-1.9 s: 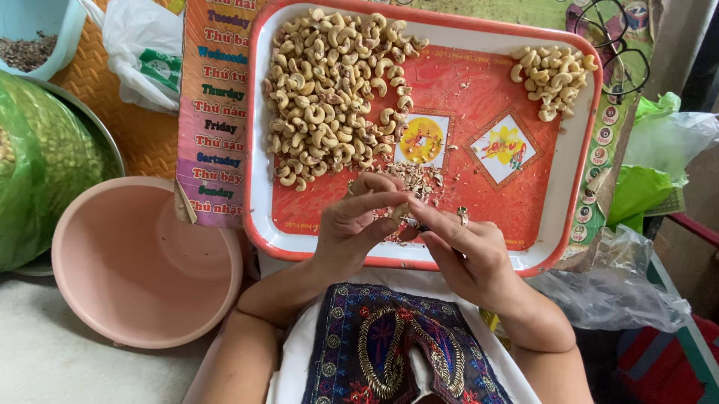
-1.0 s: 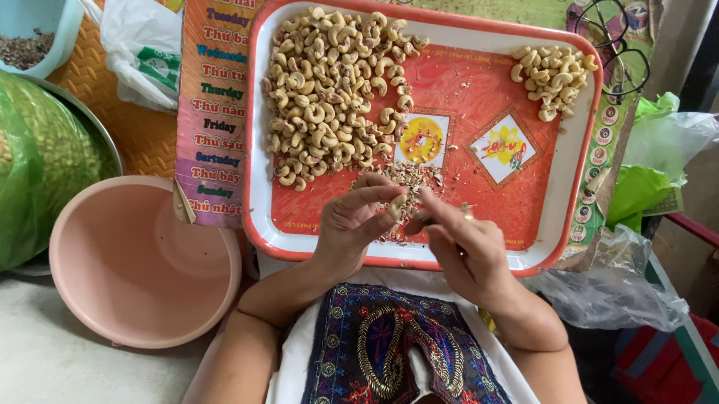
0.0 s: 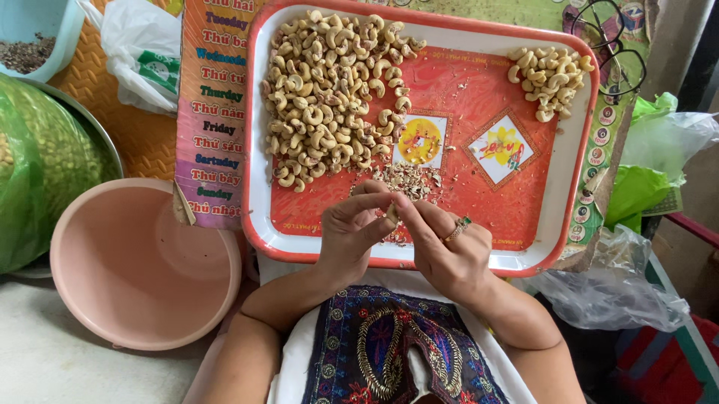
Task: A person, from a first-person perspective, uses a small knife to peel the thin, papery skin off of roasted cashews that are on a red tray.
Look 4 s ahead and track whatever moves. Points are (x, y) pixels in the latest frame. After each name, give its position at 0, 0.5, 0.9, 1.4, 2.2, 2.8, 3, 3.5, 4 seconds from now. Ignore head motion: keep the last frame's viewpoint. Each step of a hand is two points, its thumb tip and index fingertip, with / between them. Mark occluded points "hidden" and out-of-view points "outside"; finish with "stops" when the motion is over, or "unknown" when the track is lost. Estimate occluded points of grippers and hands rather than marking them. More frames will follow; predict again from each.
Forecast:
small knife: (410, 228) (411, 229) (417, 234) hidden hidden (447, 222) (443, 205) (410, 241) (409, 240)
left hand: (395, 220)/(395, 191) (396, 222)/(403, 196) (394, 231)/(399, 203) (395, 225)/(397, 198) (392, 220)/(404, 200) (363, 210)/(392, 198) (368, 215)/(397, 203) (395, 229)/(414, 208) (390, 229)/(405, 209)
right hand: (419, 220)/(392, 200) (420, 238)/(403, 206) (425, 240)/(409, 212) (423, 225)/(397, 206) (424, 231)/(403, 208) (428, 220)/(430, 211) (440, 218)/(433, 184) (416, 251)/(406, 214) (419, 245)/(403, 218)

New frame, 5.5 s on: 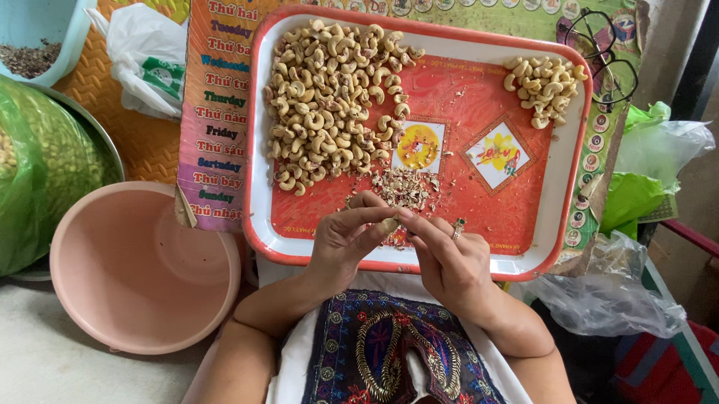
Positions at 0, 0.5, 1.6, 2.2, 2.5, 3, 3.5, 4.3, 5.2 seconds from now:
small knife: hidden (423, 222) (432, 240) (426, 234) (450, 200) (499, 131) (415, 235) hidden (413, 238)
cashew nut: hidden hidden hidden hidden hidden (400, 179) (405, 224) (399, 220) (395, 224)
left hand: (387, 227)/(400, 210) (384, 234)/(391, 203) (510, 88)/(530, 56) (373, 94)/(374, 89) (373, 96)/(376, 88) (396, 196)/(410, 171) (399, 237)/(409, 209) (397, 238)/(395, 204) (389, 239)/(392, 209)
right hand: (415, 236)/(399, 212) (422, 232)/(411, 208) (421, 247)/(414, 227) (415, 243)/(407, 224) (484, 106)/(479, 102) (501, 141)/(499, 95) (433, 247)/(422, 221) (435, 238)/(401, 218) (427, 247)/(408, 218)

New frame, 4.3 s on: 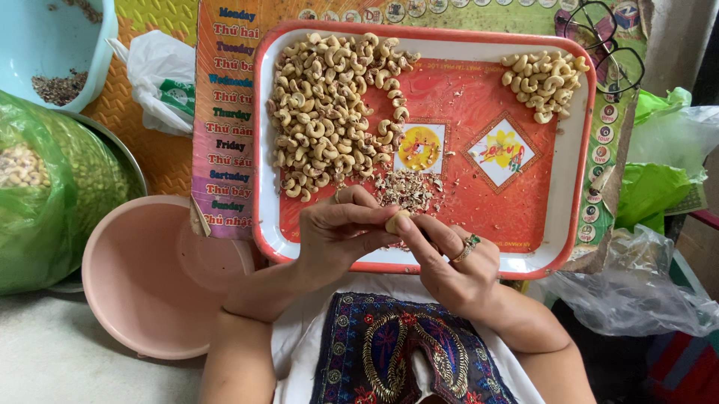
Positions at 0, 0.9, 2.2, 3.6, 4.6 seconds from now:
cashew nut: (397, 222) (393, 227) (393, 238) (395, 230) (388, 225)
left hand: (396, 240)/(392, 207) (389, 242)/(389, 212) (389, 249)/(394, 222) (398, 246)/(393, 213) (380, 233)/(388, 213)
right hand: (432, 239)/(396, 220) (425, 248)/(404, 220) (427, 247)/(401, 227) (423, 243)/(402, 222) (415, 246)/(392, 218)

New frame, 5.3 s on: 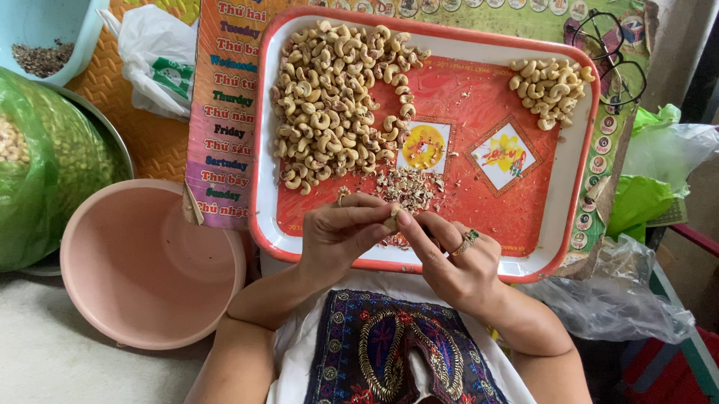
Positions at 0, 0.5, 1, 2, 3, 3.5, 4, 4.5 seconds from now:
small knife: (433, 238) (406, 225) hidden hidden (410, 240) (418, 240) (426, 239) (435, 239)
left hand: (389, 233)/(392, 210) (383, 216)/(389, 199) (387, 221)/(393, 202) (395, 230)/(395, 210) (394, 238)/(394, 213) stops
right hand: (432, 237)/(399, 217) (419, 233)/(397, 209) (425, 232)/(397, 212) (426, 227)/(401, 207) (417, 246)/(404, 217) (417, 246)/(401, 224) (424, 242)/(408, 224) (438, 249)/(427, 216)

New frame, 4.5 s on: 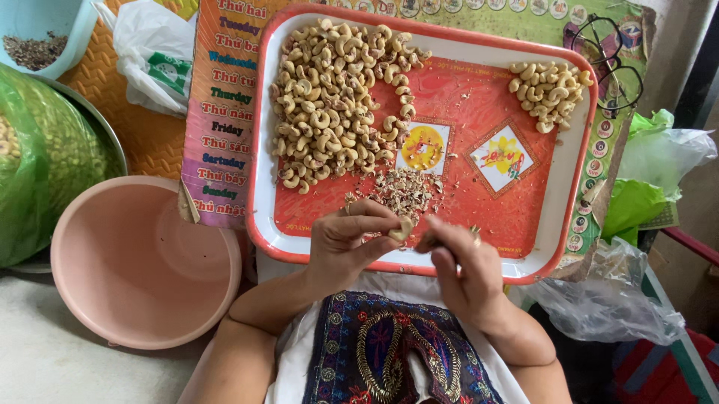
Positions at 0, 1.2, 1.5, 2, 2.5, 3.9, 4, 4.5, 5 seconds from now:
small knife: (435, 240) (439, 235) (566, 124) (555, 145) (469, 214) (447, 230) (436, 227) (431, 234) (432, 232)
cashew nut: (401, 229) (418, 218) hidden hidden hidden hidden hidden hidden hidden
left hand: (397, 244)/(400, 223) (406, 235)/(414, 208) (382, 216)/(376, 218) (381, 67)/(398, 65) (411, 182)/(438, 140) (422, 240)/(431, 201) (420, 241)/(431, 201) (419, 253)/(429, 213) (420, 253)/(424, 211)
right hand: (438, 251)/(427, 218) (422, 222)/(421, 215) (552, 105)/(556, 98) (537, 131)/(540, 119) (476, 219)/(462, 190) (454, 235)/(438, 212) (451, 234)/(434, 212) (445, 240)/(430, 218) (456, 232)/(424, 218)

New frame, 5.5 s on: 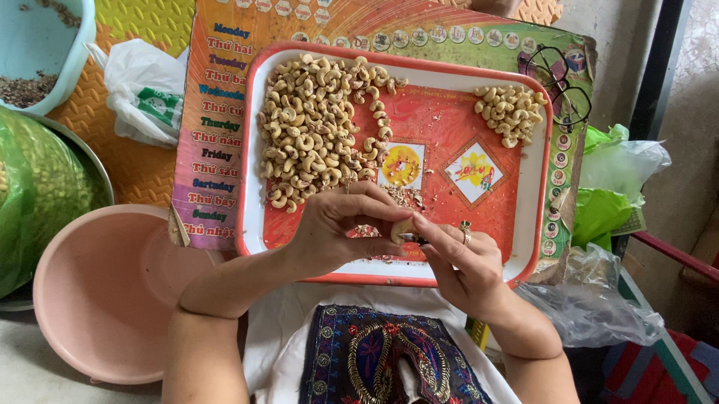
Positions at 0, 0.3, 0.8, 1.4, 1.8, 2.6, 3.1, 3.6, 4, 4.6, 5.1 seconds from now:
small knife: (412, 238) (410, 233) (409, 230) (409, 225) (407, 233) (434, 237) (450, 239) (456, 241) (533, 167) (540, 167) (436, 239)
cashew nut: (400, 229) (397, 229) (392, 229) (391, 229) (393, 228) (398, 221) (398, 237) (410, 232) (503, 154) hidden hidden
left hand: (402, 251)/(408, 215) (399, 250)/(403, 211) (398, 257)/(395, 216) (400, 256)/(391, 216) (403, 247)/(396, 216) (397, 247)/(399, 211) (393, 256)/(401, 223) (405, 239)/(407, 222) (361, 209)/(378, 202) (359, 107)/(371, 109) (405, 224)/(419, 209)
right hand: (427, 243)/(410, 220) (424, 235)/(408, 219) (425, 236)/(400, 225) (431, 236)/(413, 216) (421, 239)/(405, 219) (436, 228)/(425, 199) (445, 242)/(438, 217) (416, 237)/(416, 225) (517, 155)/(515, 152) (520, 159)/(519, 148) (441, 245)/(429, 215)

